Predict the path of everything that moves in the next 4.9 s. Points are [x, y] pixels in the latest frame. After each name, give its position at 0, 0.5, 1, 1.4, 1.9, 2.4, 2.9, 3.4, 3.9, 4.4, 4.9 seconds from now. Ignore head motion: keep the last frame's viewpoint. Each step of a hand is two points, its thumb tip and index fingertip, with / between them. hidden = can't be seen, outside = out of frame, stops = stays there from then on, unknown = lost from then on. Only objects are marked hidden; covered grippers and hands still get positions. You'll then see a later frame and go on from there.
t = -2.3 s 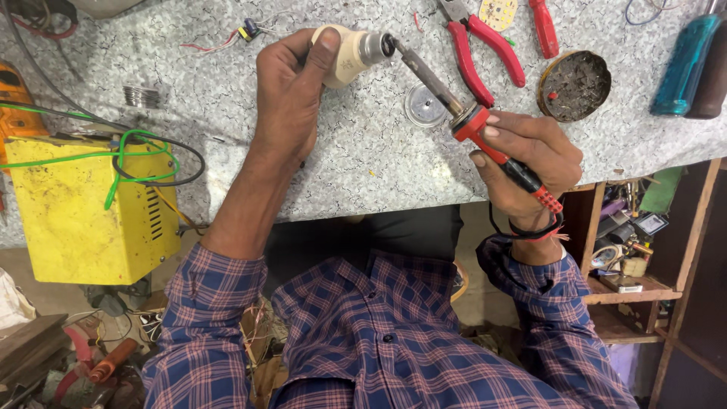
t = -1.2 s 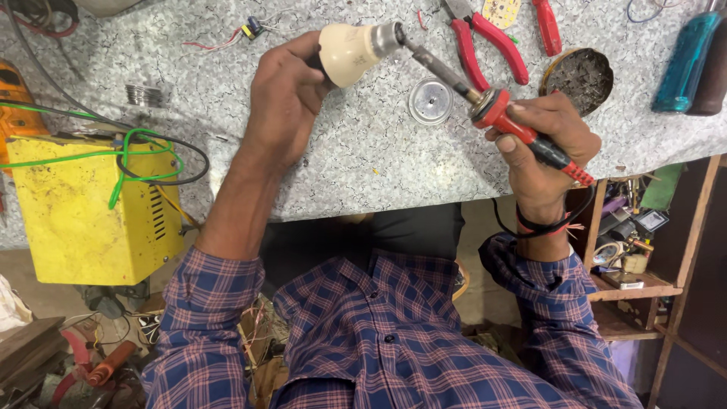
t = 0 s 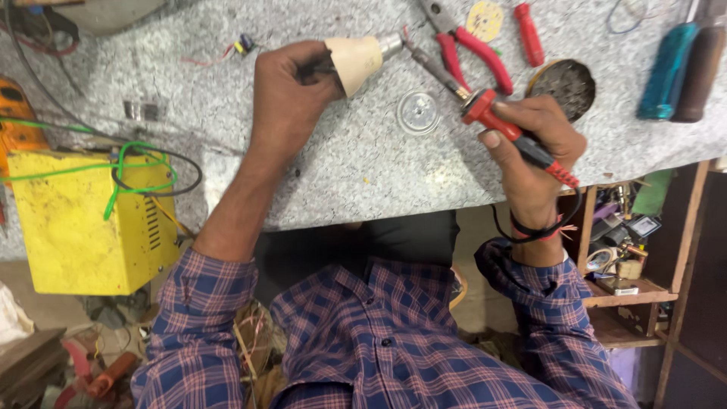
cream LED bulb housing with metal cap: [359, 60] [365, 59] [349, 65] [345, 77] [348, 74] [351, 70] [352, 71] [341, 65] [343, 65] [348, 65] [343, 72]
red and black soldering iron: [482, 108] [476, 103] [496, 107] [496, 122] [494, 124] [492, 128] [499, 117] [526, 115] [486, 122] stops
left hand: [353, 79]/[348, 50] [354, 74]/[352, 56] [338, 74]/[333, 56] [335, 82]/[337, 66] [339, 81]/[339, 65] [343, 82]/[345, 63] [343, 84]/[345, 63] [327, 74]/[334, 62] [335, 74]/[336, 64] [341, 78]/[341, 62] [334, 79]/[332, 66]
right hand: [484, 134]/[497, 112] [479, 126]/[494, 102] [516, 127]/[515, 101] [520, 147]/[523, 120] [517, 157]/[517, 126] [504, 159]/[514, 133] [522, 145]/[519, 121] [521, 138]/[530, 127] [503, 158]/[508, 127] stops

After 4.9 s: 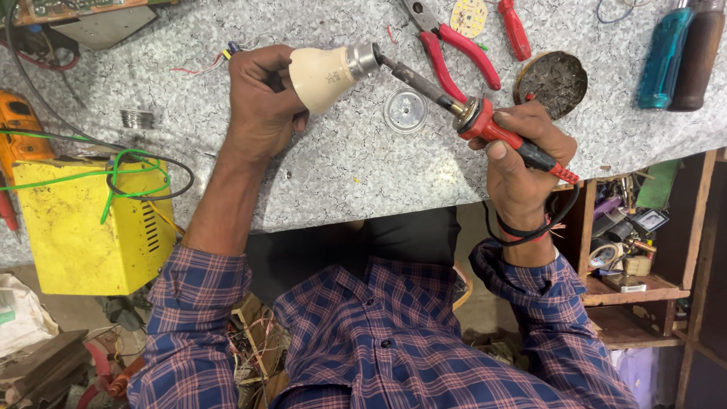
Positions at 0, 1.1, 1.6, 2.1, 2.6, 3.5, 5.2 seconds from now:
cream LED bulb housing with metal cap: [331, 74] [326, 71] [329, 72] [328, 73] [330, 68] [351, 147] [308, 139]
red and black soldering iron: [477, 120] [467, 123] [467, 124] [470, 119] [474, 117] [577, 84] hidden
left hand: [322, 81]/[320, 69] [318, 78]/[315, 70] [320, 78]/[318, 66] [319, 80]/[318, 70] [311, 74]/[301, 74] [308, 113]/[289, 80] [335, 147]/[291, 126]
right hand: [496, 150]/[498, 120] [468, 155]/[487, 131] [468, 155]/[487, 131] [473, 149]/[491, 123] [484, 149]/[496, 121] [594, 116]/[606, 84] [611, 62]/[612, 46]

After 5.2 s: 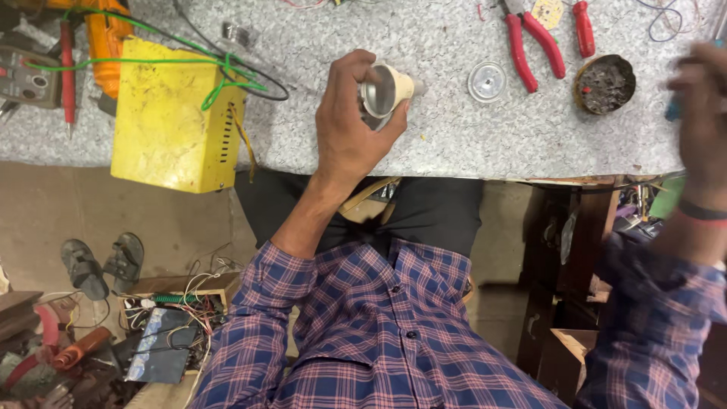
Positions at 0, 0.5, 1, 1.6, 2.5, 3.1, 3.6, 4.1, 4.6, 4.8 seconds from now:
cream LED bulb housing with metal cap: [387, 90] [365, 112] [371, 129] [406, 123] [387, 113] [398, 109] [408, 115] [404, 117] [388, 104] [395, 114]
red and black soldering iron: hidden hidden hidden hidden hidden hidden hidden [686, 116] [606, 121] [556, 103]
small driver board with yellow transformer and red wires: hidden hidden hidden [474, 73] [456, 77] stops
left hand: [407, 105]/[376, 74] [384, 130]/[341, 77] [396, 145]/[337, 96] [415, 145]/[384, 75] [400, 131]/[384, 96] [412, 134]/[397, 83] [421, 134]/[408, 93] [417, 136]/[404, 96] [400, 117]/[391, 83] [401, 125]/[395, 89]

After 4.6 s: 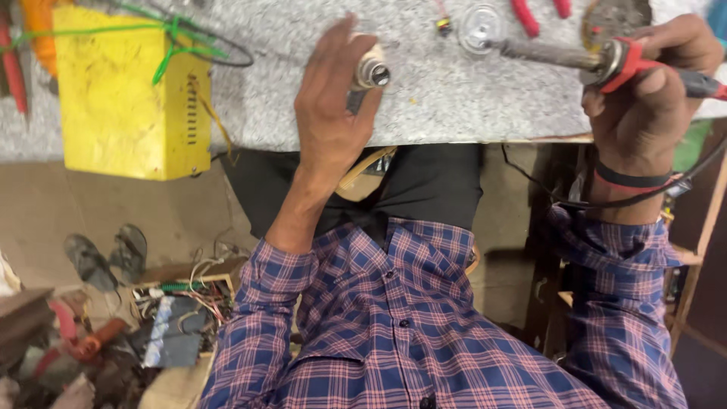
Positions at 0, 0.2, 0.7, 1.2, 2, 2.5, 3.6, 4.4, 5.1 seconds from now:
cream LED bulb housing with metal cap: [369, 65] [379, 76] [388, 77] [379, 78] [361, 66] [371, 53] [367, 54] [365, 50] [365, 46]
red and black soldering iron: [619, 65] [560, 50] [535, 69] [524, 73] [508, 83] [504, 86] stops
left hand: [385, 80]/[371, 39] [388, 88]/[377, 46] [395, 92]/[380, 47] [392, 91]/[377, 47] [381, 77]/[361, 43] [376, 71]/[362, 31] [393, 66]/[374, 30] [387, 71]/[383, 25] [385, 65]/[383, 25]
right hand: [662, 76]/[642, 67] [600, 47]/[581, 46] [571, 69]/[555, 68] [555, 86]/[545, 66] [514, 107]/[531, 83] [508, 110]/[525, 91] [506, 109]/[522, 91] [508, 111]/[527, 89] [506, 108]/[525, 86]

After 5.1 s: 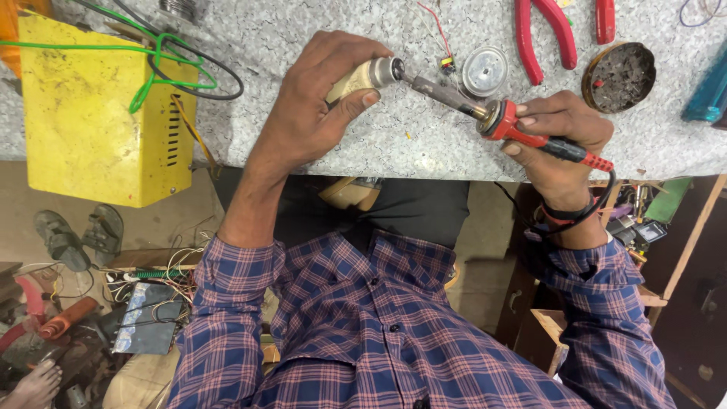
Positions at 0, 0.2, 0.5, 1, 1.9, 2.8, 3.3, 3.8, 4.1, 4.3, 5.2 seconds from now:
right hand: [501, 146]/[522, 127] [502, 146]/[521, 125] [499, 142]/[519, 121] [493, 138]/[511, 113] [513, 141]/[536, 112] [511, 148]/[527, 127] [498, 149]/[516, 132] [507, 144]/[525, 124] [500, 145]/[520, 125] stops

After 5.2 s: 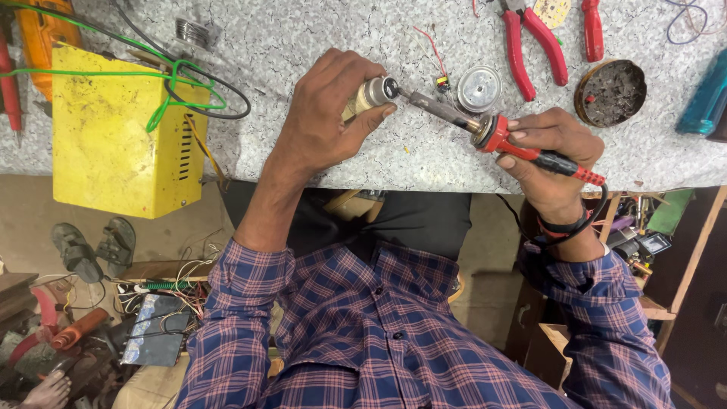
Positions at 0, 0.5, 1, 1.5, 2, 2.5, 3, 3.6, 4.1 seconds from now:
red and black soldering iron: [493, 134] [492, 134] [492, 136] [489, 133] [495, 141] [491, 141] [499, 147] [505, 153] [505, 158]
left hand: [395, 112]/[381, 82] [391, 114]/[380, 86] [393, 118]/[382, 86] [390, 117]/[380, 85] [395, 124]/[376, 78] [371, 99]/[373, 69] [384, 109]/[386, 77] [398, 126]/[398, 89] [402, 128]/[396, 89]
right hand: [497, 159]/[513, 140] [495, 159]/[513, 141] [496, 159]/[513, 143] [494, 159]/[512, 142] [504, 165]/[520, 146] [501, 176]/[512, 145] [514, 173]/[521, 152] [518, 179]/[530, 158] [517, 184]/[530, 171]

